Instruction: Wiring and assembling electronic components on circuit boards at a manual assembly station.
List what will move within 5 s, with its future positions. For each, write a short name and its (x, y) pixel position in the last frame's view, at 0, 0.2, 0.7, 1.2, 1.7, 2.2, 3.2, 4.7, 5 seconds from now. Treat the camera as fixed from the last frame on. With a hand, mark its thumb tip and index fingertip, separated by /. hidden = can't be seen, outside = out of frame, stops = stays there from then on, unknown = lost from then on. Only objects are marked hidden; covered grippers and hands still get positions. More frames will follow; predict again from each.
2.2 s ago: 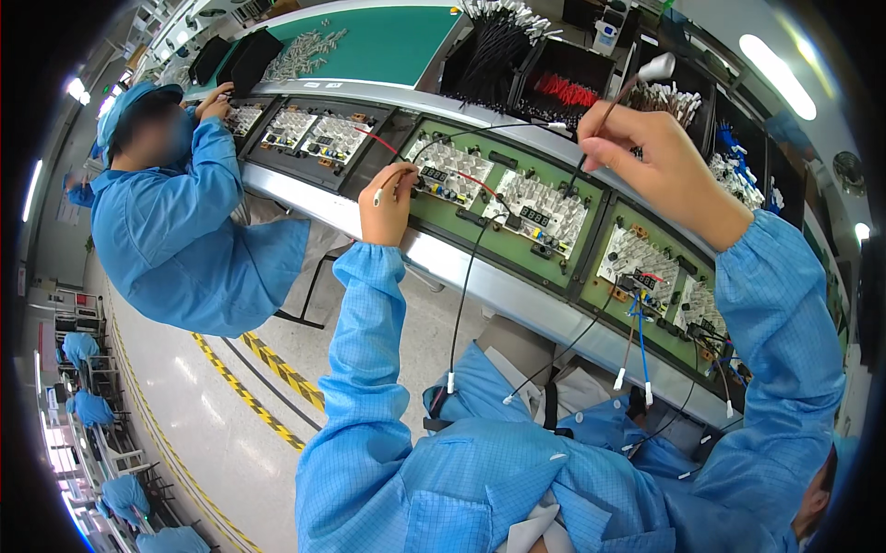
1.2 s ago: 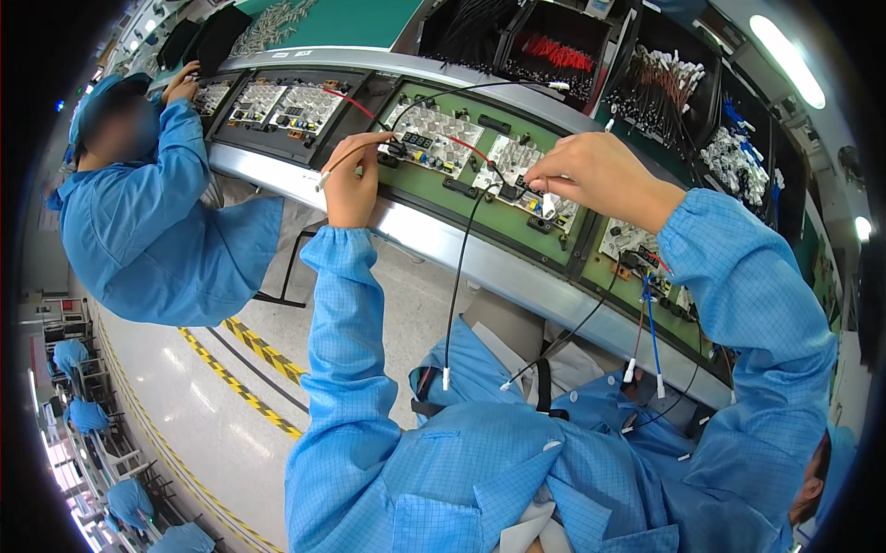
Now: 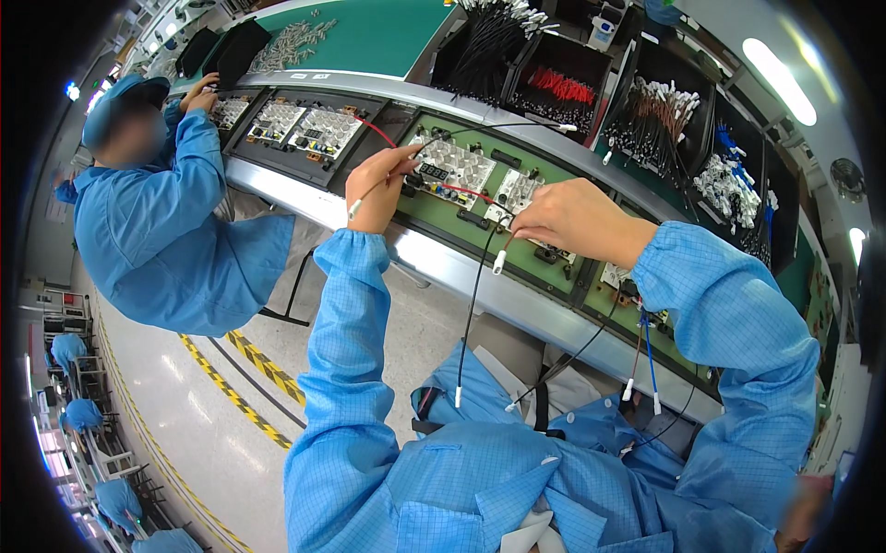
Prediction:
brown wire with white connector: (377, 184) (384, 191) (375, 184) (362, 191) (350, 156) stops
brown wire with white connector: (509, 241) (519, 234) (530, 232) (529, 224) (492, 265) stops
left hand: (396, 173)/(415, 147) (406, 169)/(409, 156) (392, 171)/(395, 163) (381, 169)/(389, 164) (377, 247)/(386, 236) (397, 255)/(339, 229) (448, 264)/(467, 251) (441, 223)/(456, 212) (440, 223)/(453, 210)
right hand: (521, 238)/(527, 231) (531, 231)/(537, 225) (539, 228)/(537, 221) (542, 222)/(541, 216) (598, 145)/(592, 136) (727, 136)/(735, 148) (739, 136)/(741, 143) (717, 105)/(722, 104) (769, 70)/(762, 69)

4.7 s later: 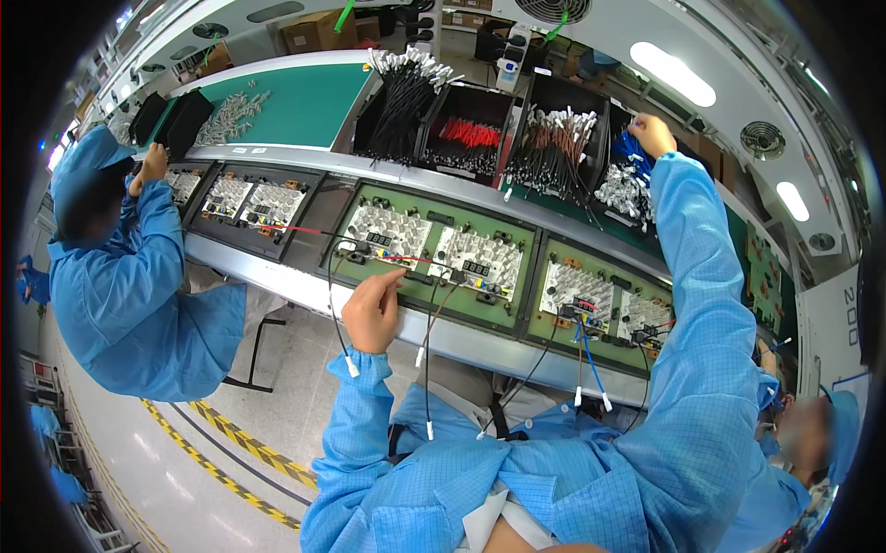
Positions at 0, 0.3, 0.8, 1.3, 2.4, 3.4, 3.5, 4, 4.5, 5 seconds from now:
two-branch blue wire: hidden (652, 116) (522, 168) (404, 242) (346, 248) (358, 247) (358, 247) (363, 247) (349, 246) (343, 258)
two-branch blue wire: hidden (663, 104) (543, 156) (450, 205) (517, 288) (632, 298) (635, 303) (633, 308) (535, 247) (519, 249)
left hand: (388, 283)/(399, 271) (386, 282)/(397, 270) (402, 261)/(414, 242) (420, 267)/(426, 262) (362, 243)/(361, 235) (352, 251)/(364, 236) (354, 257)/(364, 236) (353, 257)/(368, 234) (361, 255)/(361, 241) (353, 265)/(342, 248)
right hand: (629, 123)/(634, 121) (676, 78)/(670, 78) (553, 89)/(540, 91) (416, 191)/(409, 191) (526, 286)/(511, 282) (601, 293)/(577, 289) (606, 297)/(582, 291) (602, 302)/(578, 288) (514, 256)/(508, 257) (499, 257)/(498, 260)

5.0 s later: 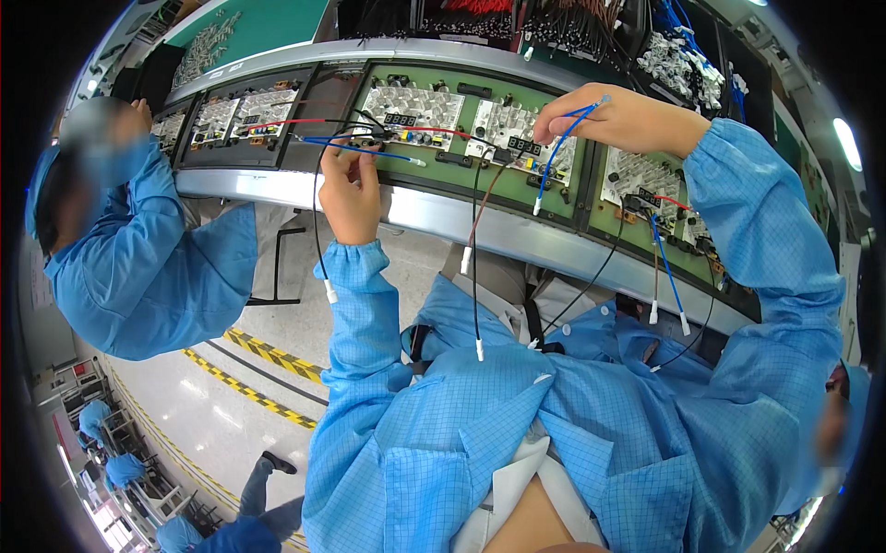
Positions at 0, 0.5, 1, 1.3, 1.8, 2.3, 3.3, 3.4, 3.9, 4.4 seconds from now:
two-branch blue wire: (572, 126) (574, 123) (512, 158) (500, 121) (496, 138) (580, 139) (533, 131) (509, 130) (522, 167) (529, 160)
left hand: (366, 154)/(350, 137) (364, 159)/(364, 155) (359, 163)/(359, 156) (358, 160)/(359, 153) (356, 163)/(355, 157) (422, 199)/(427, 187) (526, 187)/(517, 192) (529, 187)/(521, 192) (536, 189)/(518, 200) (380, 276)/(397, 258)
right hand: (552, 133)/(548, 136) (556, 128)/(556, 135) (506, 143)/(503, 139) (508, 112)/(496, 119) (510, 126)/(475, 110) (733, 82)/(741, 89) (742, 83)/(748, 96) (744, 79)/(749, 90) (748, 78)/(747, 84) (767, 90)/(766, 99)

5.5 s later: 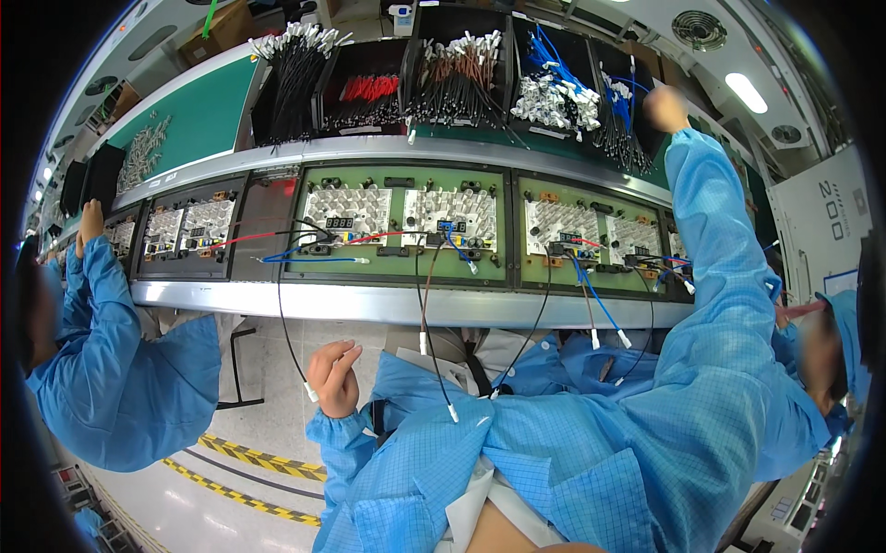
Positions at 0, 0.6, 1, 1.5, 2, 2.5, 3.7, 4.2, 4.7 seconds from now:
blue wire with white connector: (633, 86) (597, 73) (629, 7) (204, 412) (112, 229) (232, 140) (311, 179) (315, 190) (317, 195)
blue wire with white connector: (637, 91) (605, 83) outside (279, 276) (722, 226) (774, 321) (737, 290) (731, 278) (704, 260)
left hand: (345, 362)/(357, 348) (344, 368)/(358, 355) (221, 418)/(225, 406) (293, 297)/(274, 257) (164, 206)/(171, 198) (282, 154)/(286, 162) (347, 215)/(353, 207) (344, 218)/(350, 214) (345, 222)/(352, 214)
right hand: (648, 95)/(645, 94) (605, 100)/(618, 111) (644, 32)/(634, 38) (306, 289)/(309, 274) (751, 180)/(723, 165) (769, 314)/(752, 296) (718, 272)/(694, 260) (732, 276)/(702, 264) (729, 272)/(696, 259)

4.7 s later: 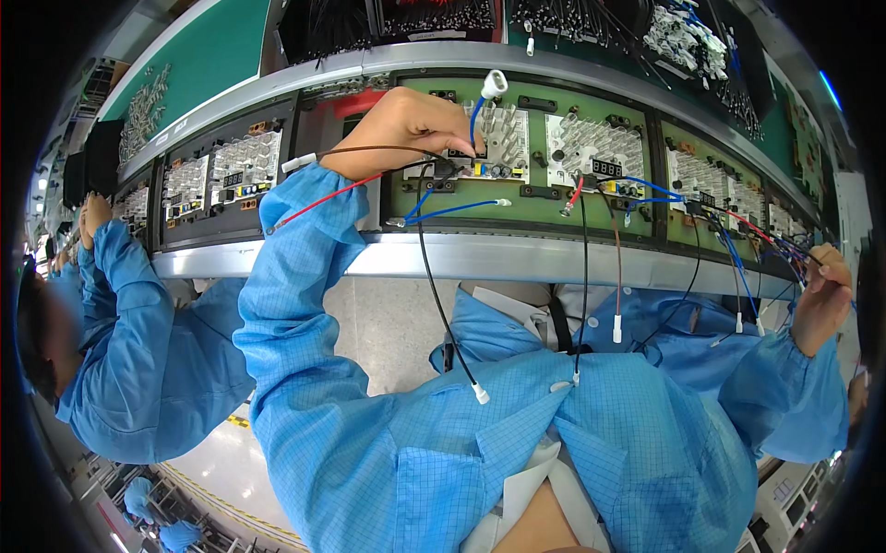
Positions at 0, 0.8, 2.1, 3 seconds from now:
blue wire with white connector: (475, 118) (423, 234) stops
blue wire with white connector: (839, 283) (710, 172) (687, 265) (687, 265)
left hand: (466, 153)/(473, 141) (455, 142)/(460, 131) (364, 73)/(375, 83) (303, 158)/(301, 144)
right hand: (845, 295)/(822, 267) (657, 180)/(647, 177) (801, 260)/(780, 230) (746, 415)/(735, 379)

